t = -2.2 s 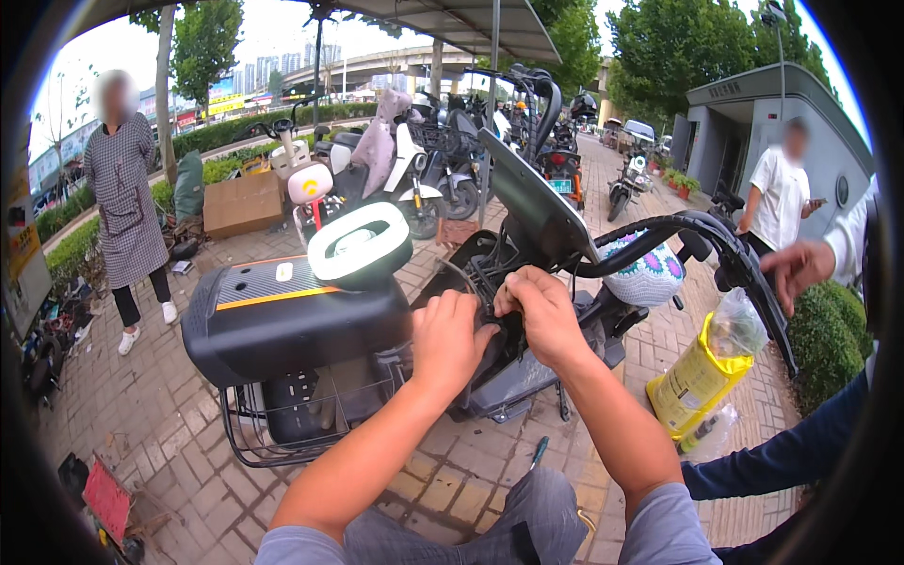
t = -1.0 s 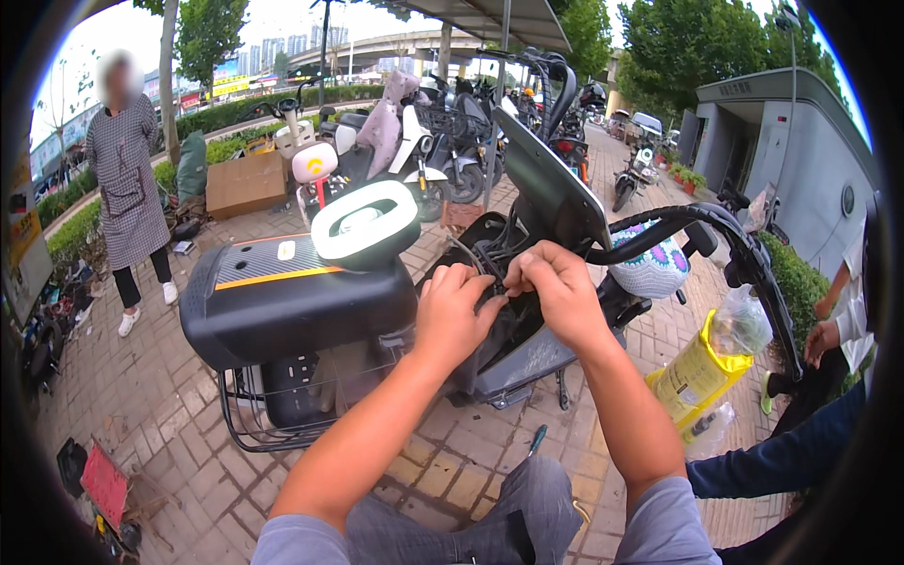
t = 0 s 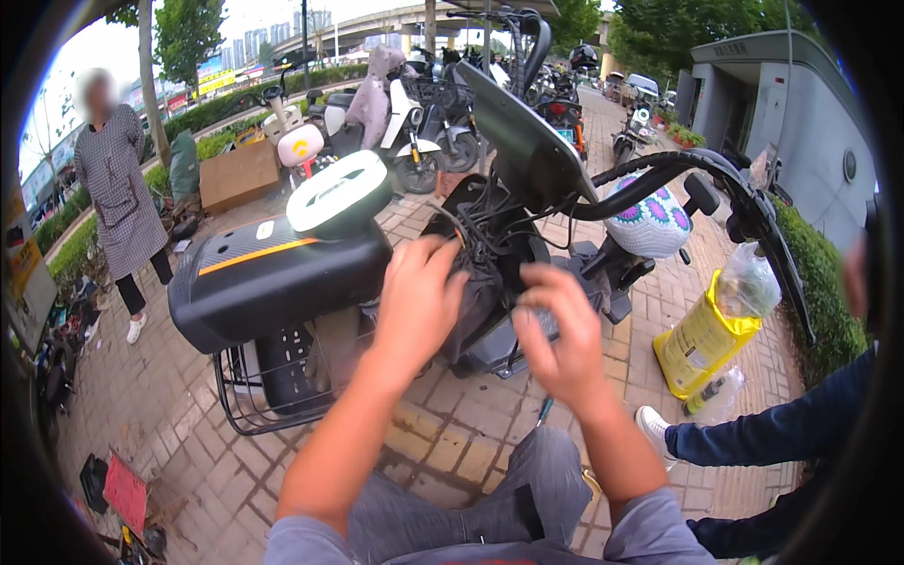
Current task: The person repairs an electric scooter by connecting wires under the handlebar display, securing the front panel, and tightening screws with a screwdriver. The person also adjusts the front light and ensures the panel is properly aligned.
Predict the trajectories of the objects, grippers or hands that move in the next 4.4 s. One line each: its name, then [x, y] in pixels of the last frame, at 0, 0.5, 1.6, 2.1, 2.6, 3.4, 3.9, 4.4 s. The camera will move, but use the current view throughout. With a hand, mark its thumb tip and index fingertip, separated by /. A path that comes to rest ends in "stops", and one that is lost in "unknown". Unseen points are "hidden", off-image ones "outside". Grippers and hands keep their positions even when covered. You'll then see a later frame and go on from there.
black wire bundle: [477, 251] [459, 272] [467, 265] [447, 262] [461, 274] [464, 242] [472, 232] [476, 232]
left hand: [464, 278]/[456, 245] [456, 355]/[454, 325] [474, 289]/[437, 262] [453, 283]/[422, 258] [468, 295]/[442, 278] [456, 201]/[463, 199] [471, 187]/[485, 197] [475, 190]/[491, 195]
right hand: [520, 314]/[529, 299] [467, 323]/[468, 300] [469, 305]/[502, 266] [448, 305]/[463, 266] [482, 327]/[495, 294] [498, 258]/[537, 235] [507, 257]/[511, 234] [515, 245]/[510, 230]

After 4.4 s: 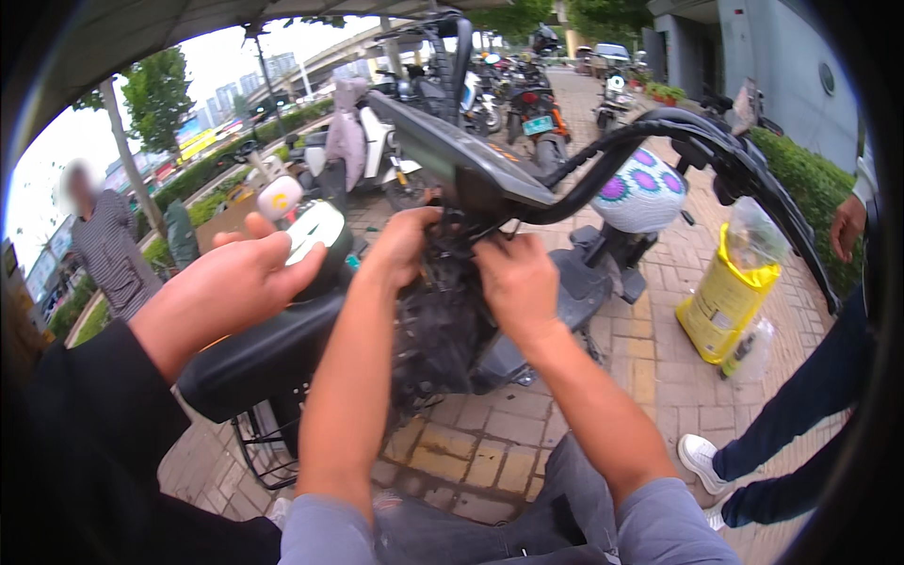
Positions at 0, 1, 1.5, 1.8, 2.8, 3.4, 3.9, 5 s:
black wire bundle: [449, 257] [451, 258] [456, 257] [456, 259] [463, 259] [471, 255] [465, 263] [448, 295]
left hand: [440, 214]/[458, 215] [430, 207]/[438, 207] [442, 204]/[452, 202] [483, 266]/[447, 189] [490, 258]/[441, 200] [503, 281]/[454, 236] [488, 272]/[443, 224] [329, 276]/[293, 249]
right hand: [489, 263]/[481, 248] [486, 261]/[489, 243] [499, 256]/[500, 242] [494, 258]/[501, 243] [490, 263]/[490, 214] [504, 239]/[489, 222] [483, 237]/[476, 222] [486, 230]/[479, 208]

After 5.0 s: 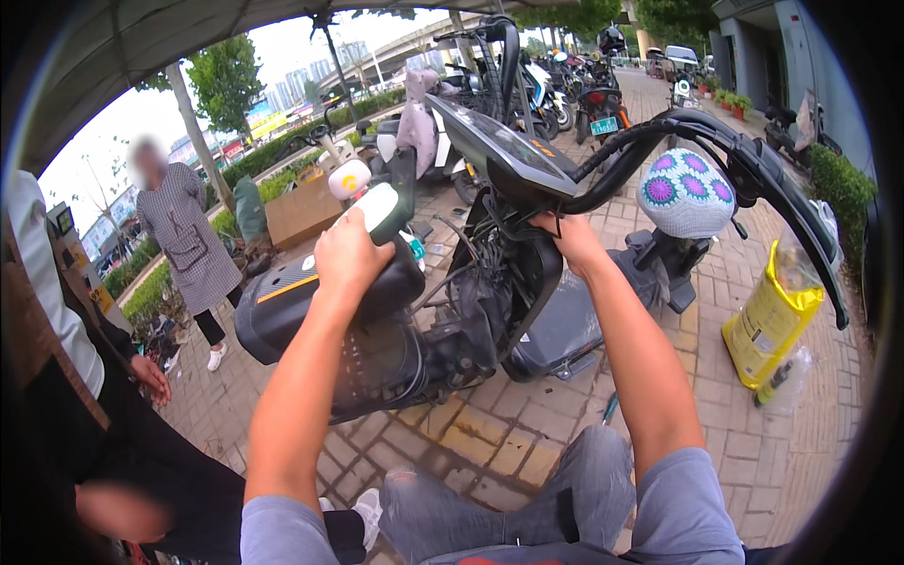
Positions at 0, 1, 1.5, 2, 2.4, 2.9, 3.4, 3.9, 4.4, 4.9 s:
black front panel with ring headlight: [322, 285] [346, 161] [384, 208] [342, 248] [378, 235] [467, 280] [463, 277] [432, 277] [427, 274] [472, 283]
left hand: [387, 249]/[358, 223] [279, 94]/[275, 101] [305, 187]/[290, 167] [239, 301]/[245, 263] [301, 234]/[286, 213] [444, 265]/[398, 239] [499, 294]/[444, 288] [482, 268]/[440, 267] [487, 256]/[439, 248] [446, 257]/[408, 245]
right hand: [532, 220]/[528, 199] [528, 217]/[525, 204] [526, 217]/[520, 214] [513, 220]/[510, 213] [513, 220]/[510, 212] [526, 217]/[520, 210] [560, 213]/[551, 205] [566, 201]/[557, 193] [577, 196]/[564, 191] [534, 208]/[525, 199]

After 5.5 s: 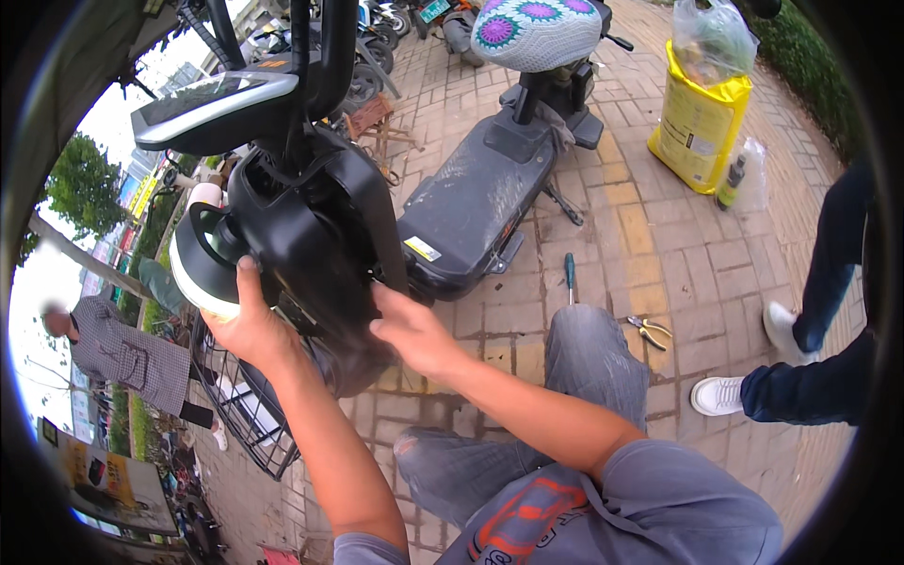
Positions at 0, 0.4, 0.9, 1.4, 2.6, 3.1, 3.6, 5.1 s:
black front panel with ring headlight: [299, 268] [296, 260] [289, 258] [297, 249] [291, 238] [280, 228] [273, 232] [263, 229]
left hand: [246, 258]/[212, 256] [255, 253]/[225, 260] [250, 255]/[219, 256] [264, 251]/[231, 258] [285, 248]/[241, 264] [299, 242]/[253, 259] stops
right hand: [371, 324]/[373, 288] [363, 316]/[361, 290] [334, 302]/[341, 233] [329, 265]/[324, 242] [343, 172]/[326, 117] [292, 163]/[296, 159] [321, 149]/[324, 145] [293, 137]/[305, 130]

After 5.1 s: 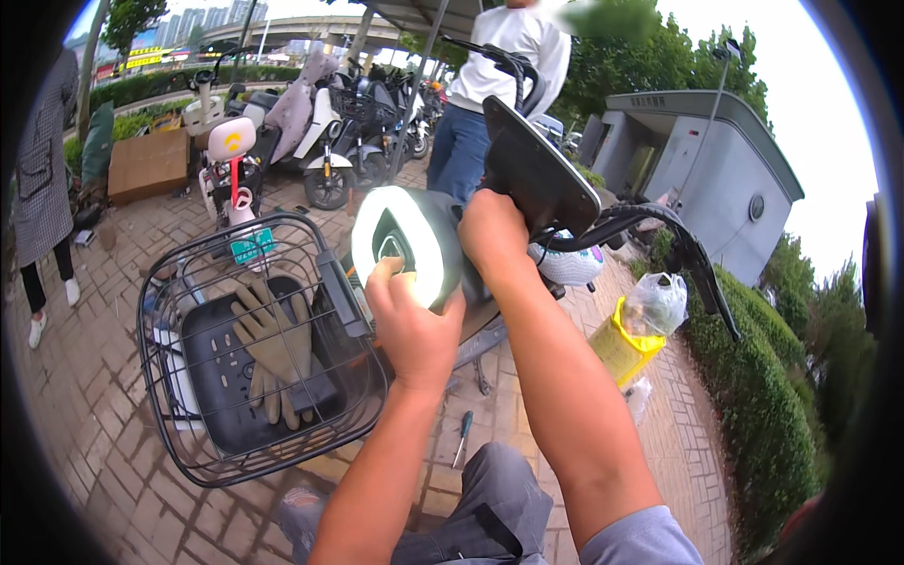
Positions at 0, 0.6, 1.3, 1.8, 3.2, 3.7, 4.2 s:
black front panel with ring headlight: [435, 257] [428, 256] [428, 257] [431, 255] [433, 253] [445, 256] [448, 276]
left hand: [451, 289]/[407, 269] [451, 294]/[411, 279] [450, 295]/[415, 282] [451, 292]/[409, 274] [451, 290]/[414, 274] [455, 290]/[416, 269] [436, 280]/[393, 253]
right hand: [476, 219]/[476, 219] [473, 222]/[476, 227] [472, 223]/[476, 226] [473, 222]/[476, 227] [470, 220]/[476, 225] [472, 221]/[478, 226] [515, 286]/[517, 276]

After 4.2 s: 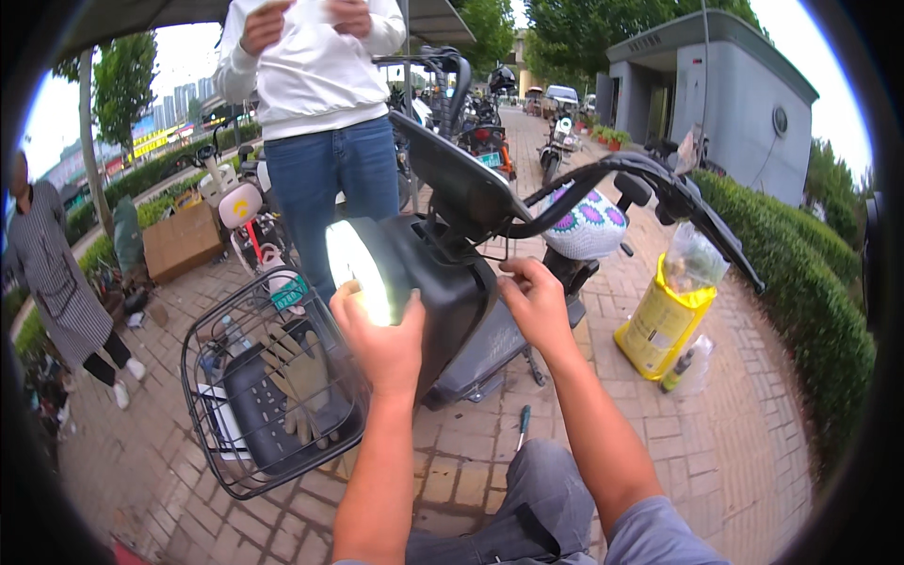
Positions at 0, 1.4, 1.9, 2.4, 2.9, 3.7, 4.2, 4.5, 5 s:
left hand: [412, 296]/[362, 281] [390, 295]/[348, 282] [401, 297]/[356, 278] [406, 294]/[353, 275] [428, 302]/[375, 267] [413, 308]/[372, 266] [346, 287]/[356, 262] [332, 277]/[360, 255] [331, 279]/[356, 255]
right hand: [502, 280]/[504, 269] [459, 271]/[456, 258] [478, 288]/[482, 269] [470, 270]/[464, 249] [455, 248]/[449, 240] [463, 303]/[472, 275] [414, 333]/[496, 289] [426, 314]/[494, 263] [429, 306]/[471, 252]

